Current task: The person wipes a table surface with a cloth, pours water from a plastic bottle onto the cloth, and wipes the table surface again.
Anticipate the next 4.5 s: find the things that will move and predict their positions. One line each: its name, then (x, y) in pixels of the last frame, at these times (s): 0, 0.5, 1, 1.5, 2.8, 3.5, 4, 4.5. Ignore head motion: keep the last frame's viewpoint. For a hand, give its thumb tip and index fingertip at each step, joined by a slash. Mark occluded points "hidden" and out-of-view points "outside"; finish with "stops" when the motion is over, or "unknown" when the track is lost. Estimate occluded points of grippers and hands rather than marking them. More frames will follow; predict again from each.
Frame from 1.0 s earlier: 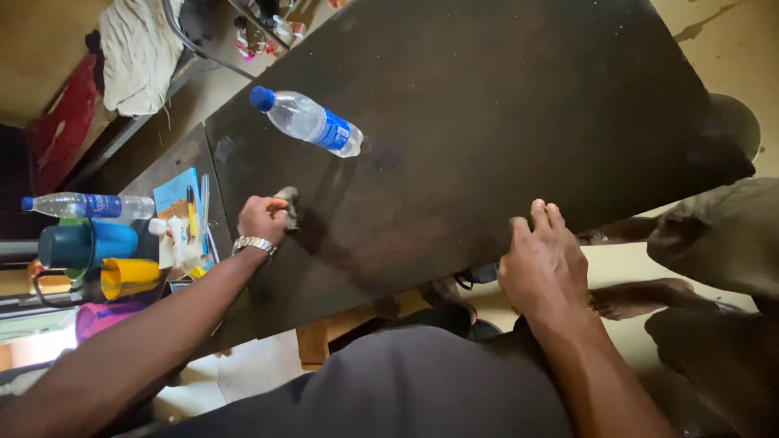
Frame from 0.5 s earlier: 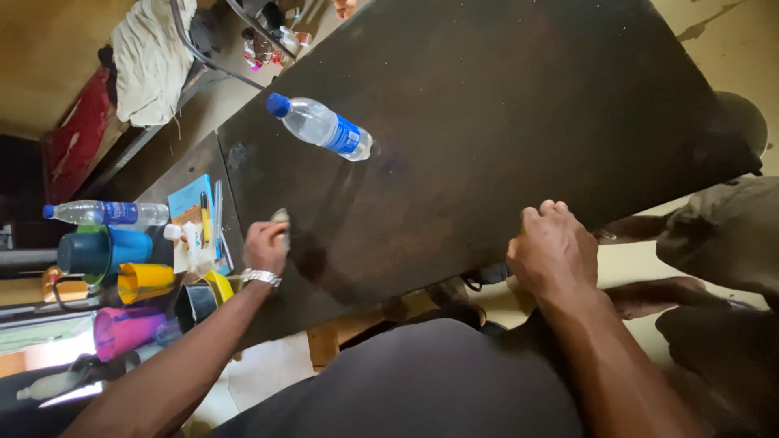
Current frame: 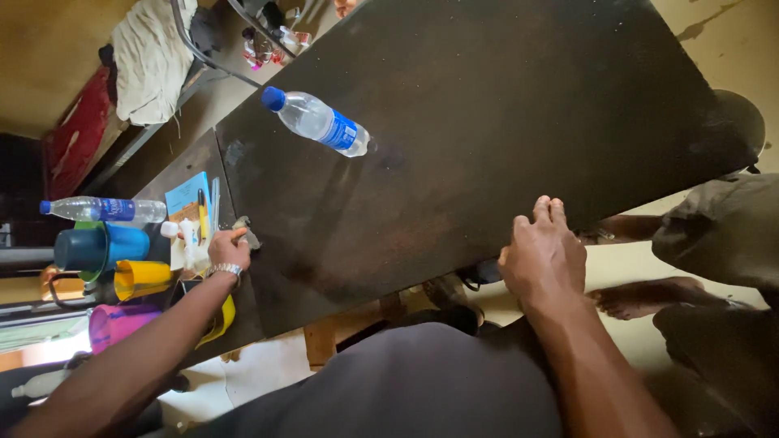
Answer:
small gray cloth: (246, 232) (264, 277) (260, 267) (262, 304) (354, 263) (313, 298) (413, 260) (282, 291)
left hand: (244, 237)/(245, 228) (257, 283)/(261, 274) (255, 282)/(257, 272) (257, 313)/(259, 302) (345, 283)/(353, 271) (303, 310)/(307, 303) (397, 267)/(408, 251) (276, 294)/(270, 288)

